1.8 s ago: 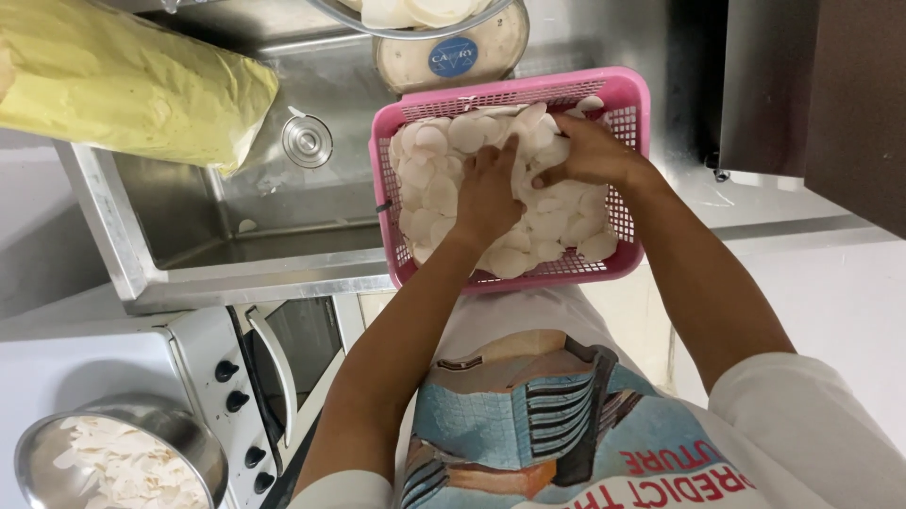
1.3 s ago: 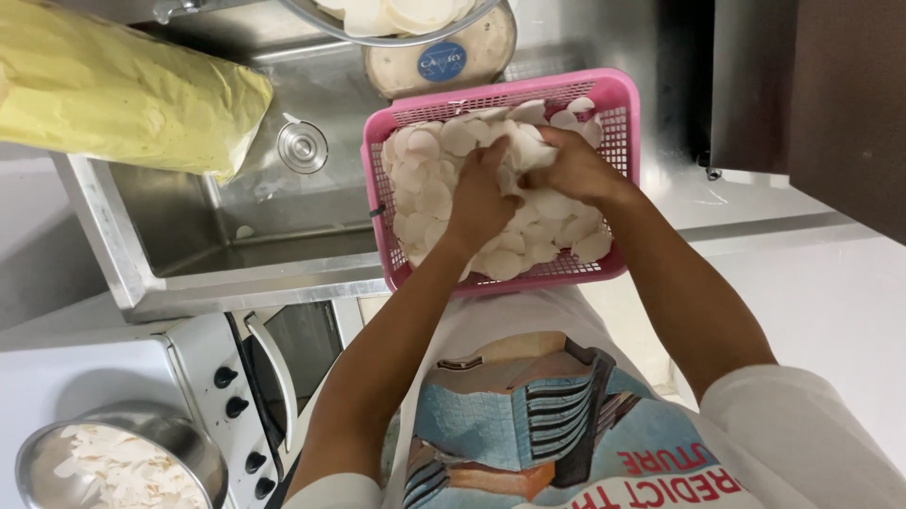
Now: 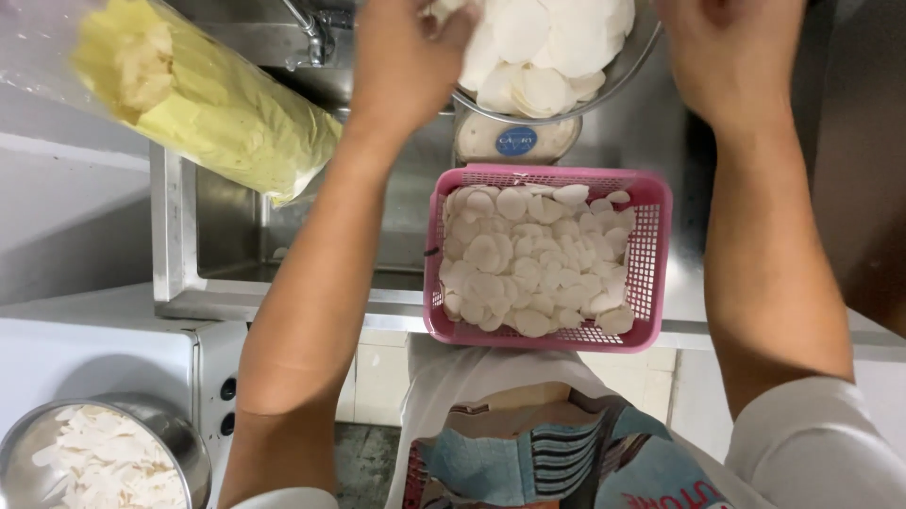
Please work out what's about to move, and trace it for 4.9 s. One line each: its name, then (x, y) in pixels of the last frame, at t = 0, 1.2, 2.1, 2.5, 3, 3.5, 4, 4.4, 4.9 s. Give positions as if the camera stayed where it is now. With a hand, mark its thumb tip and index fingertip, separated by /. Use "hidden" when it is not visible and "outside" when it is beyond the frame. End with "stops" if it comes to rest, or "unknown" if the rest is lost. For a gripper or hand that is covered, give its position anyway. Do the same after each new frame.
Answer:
left hand: (466, 12)/(462, 15) (468, 325)/(464, 305) outside outside outside outside outside outside outside

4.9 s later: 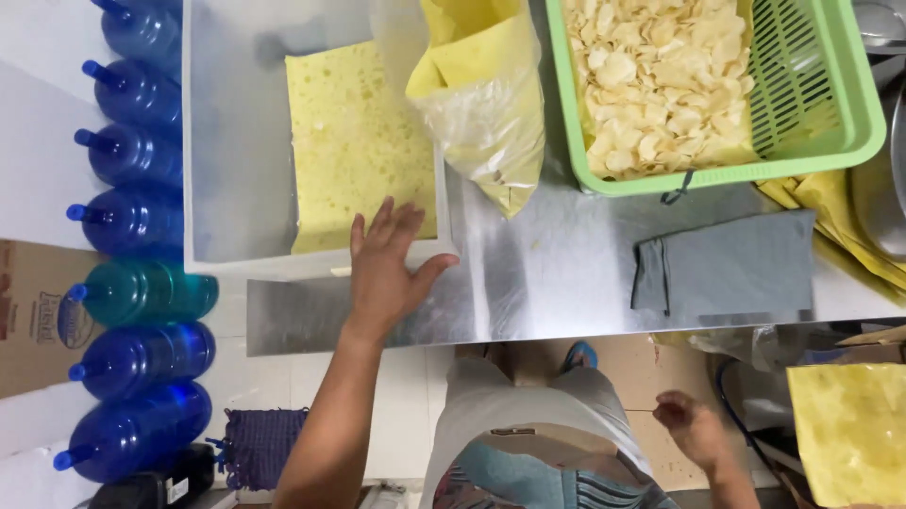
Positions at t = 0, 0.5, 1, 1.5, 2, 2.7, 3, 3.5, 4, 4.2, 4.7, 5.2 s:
clear plastic bag with yellow paper lining: (478, 99) (477, 94) (492, 227) (469, 216) (441, 197) (477, 192) (520, 199) (555, 200) (533, 211) (563, 198) (581, 201) (529, 191)
translucent plastic bin: (314, 134) (285, 144) stops
left hand: (453, 253)/(424, 211) (500, 129)/(506, 141) (579, 287)/(572, 268) (496, 302)/(519, 295) unknown
right hand: (657, 408)/(659, 403) (647, 222)/(644, 204) (649, 224)/(637, 189) (640, 238)/(638, 238) (597, 336)/(587, 334) (587, 290)/(600, 313) (637, 297)/(630, 294) (691, 238)/(711, 217) (702, 199)/(647, 124) (732, 163)/(745, 195) (730, 180)/(729, 189) (714, 259)/(709, 251)

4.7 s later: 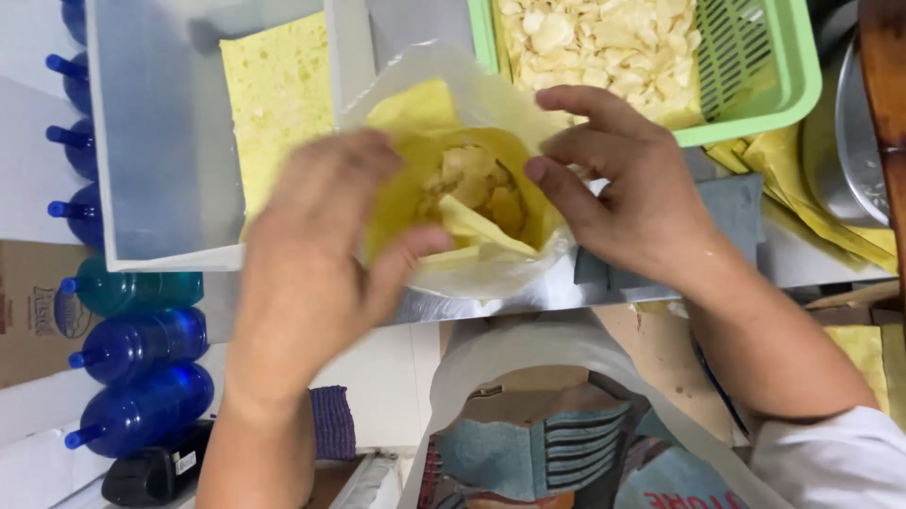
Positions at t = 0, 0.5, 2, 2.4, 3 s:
clear plastic bag with yellow paper lining: (460, 181) (427, 162) hidden outside outside
green plastic basket with paper lining: (644, 64) (644, 64) (644, 64) (644, 64) outside
pile of fried chips: (602, 54) (602, 54) (602, 54) (602, 54) (604, 10)
left hand: (443, 246)/(409, 152) (453, 276)/(459, 226) unknown
right hand: (537, 161)/(544, 170) (624, 230)/(619, 222) (645, 229)/(655, 200) (656, 216)/(666, 193) (666, 128)/(648, 139)

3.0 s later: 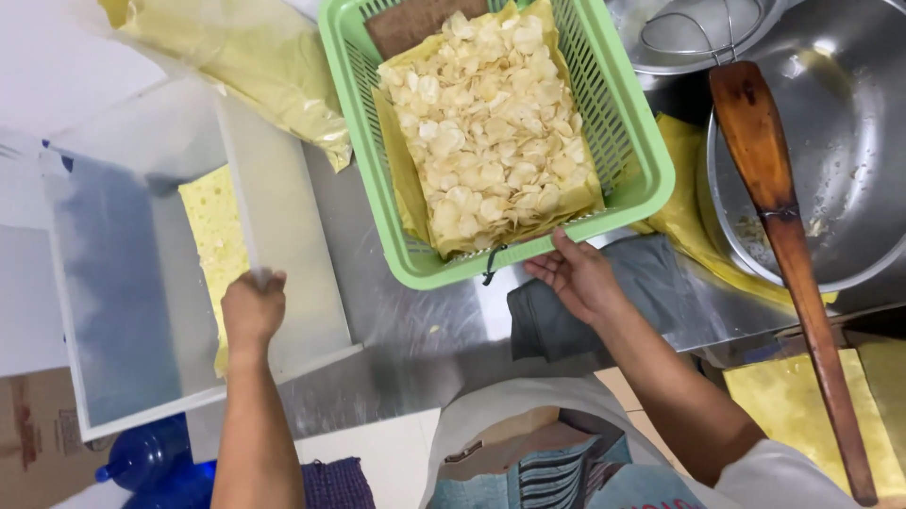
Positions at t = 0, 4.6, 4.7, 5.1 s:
translucent plastic bin: (198, 254) (226, 238) (229, 238) (218, 237)
green plastic basket with paper lining: (493, 130) hidden (623, 237) (554, 150)
pile of fried chips: (488, 130) (219, 288) (237, 286) (241, 279)
left hand: (282, 278)/(267, 281) (162, 391)/(167, 361) (179, 383)/(180, 355) (194, 372)/(191, 355)

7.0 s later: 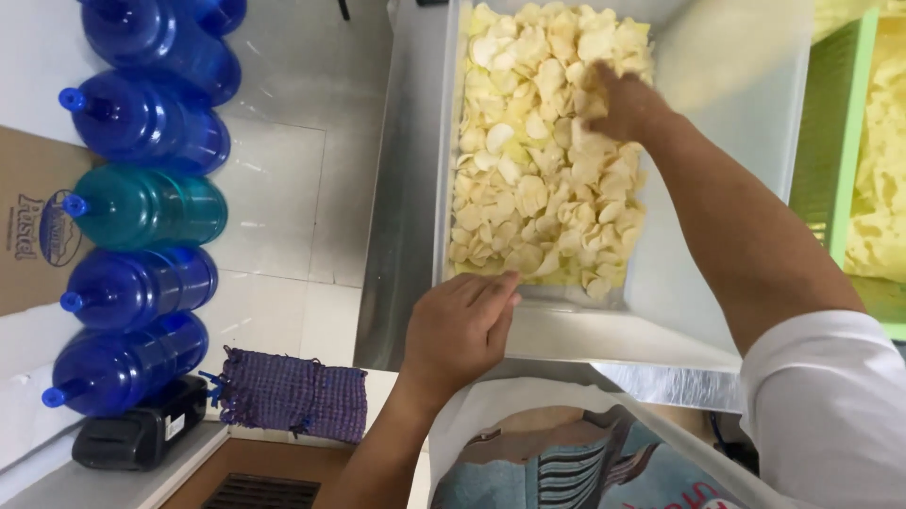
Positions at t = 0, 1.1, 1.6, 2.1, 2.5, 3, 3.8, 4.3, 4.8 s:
translucent plastic bin: (616, 170) (614, 171) (590, 176) (564, 153) (564, 153) (564, 153) hidden hidden hidden
pile of fried chips: (545, 153) (549, 157) (576, 174) (626, 193) (626, 193) (626, 193) hidden hidden hidden
folded gray cloth: hidden hidden (811, 347) (811, 347) (819, 344) (784, 347) (827, 373) (843, 370) (853, 375)
left hand: (512, 300)/(519, 284) (513, 303)/(522, 289) (528, 309)/(531, 294) (623, 353)/(613, 335) (881, 489)/(894, 476) (864, 431)/(860, 393) (862, 397)/(891, 360) (848, 396)/(873, 360) (888, 427)/outside
right hand: (581, 131)/(588, 73) (544, 157)/(529, 117) (888, 239)/(898, 194) outside (839, 361)/(868, 352) (827, 377)/(830, 377) outside outside outside/(901, 503)

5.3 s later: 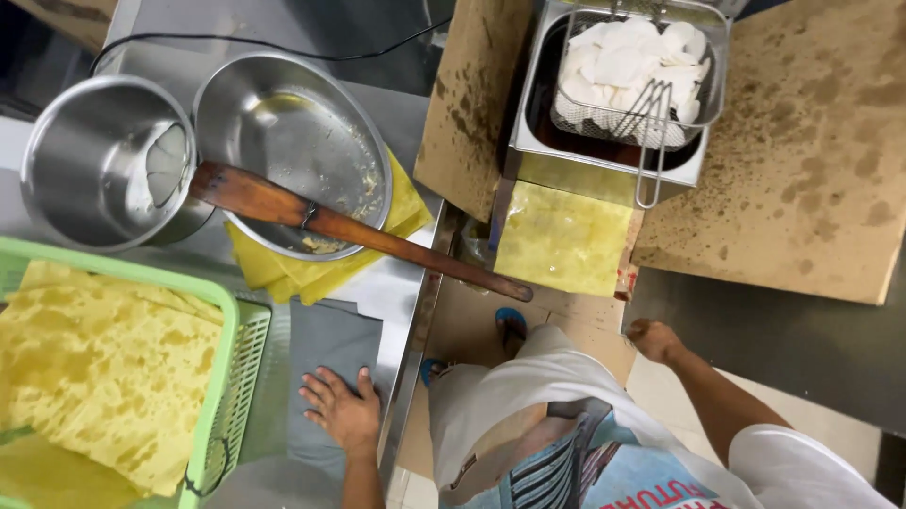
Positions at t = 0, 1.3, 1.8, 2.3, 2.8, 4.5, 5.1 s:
small bunch of raw white slices: (644, 59) (629, 61) (636, 89) (692, 96) (615, 48) hidden hidden
left hand: (363, 371)/(320, 369) (416, 396)/(422, 401) (452, 378)/(455, 380) (472, 410)/(467, 413) (468, 414)/(469, 421) (448, 325)/(436, 318) (351, 382)/(340, 364)
right hand: (626, 330)/(626, 330) (624, 58)/(648, 34) (642, 66)/(630, 49) (696, 85)/(682, 63) (618, 43)/(618, 21) (666, 188)/(658, 170) (581, 236)/(585, 227)

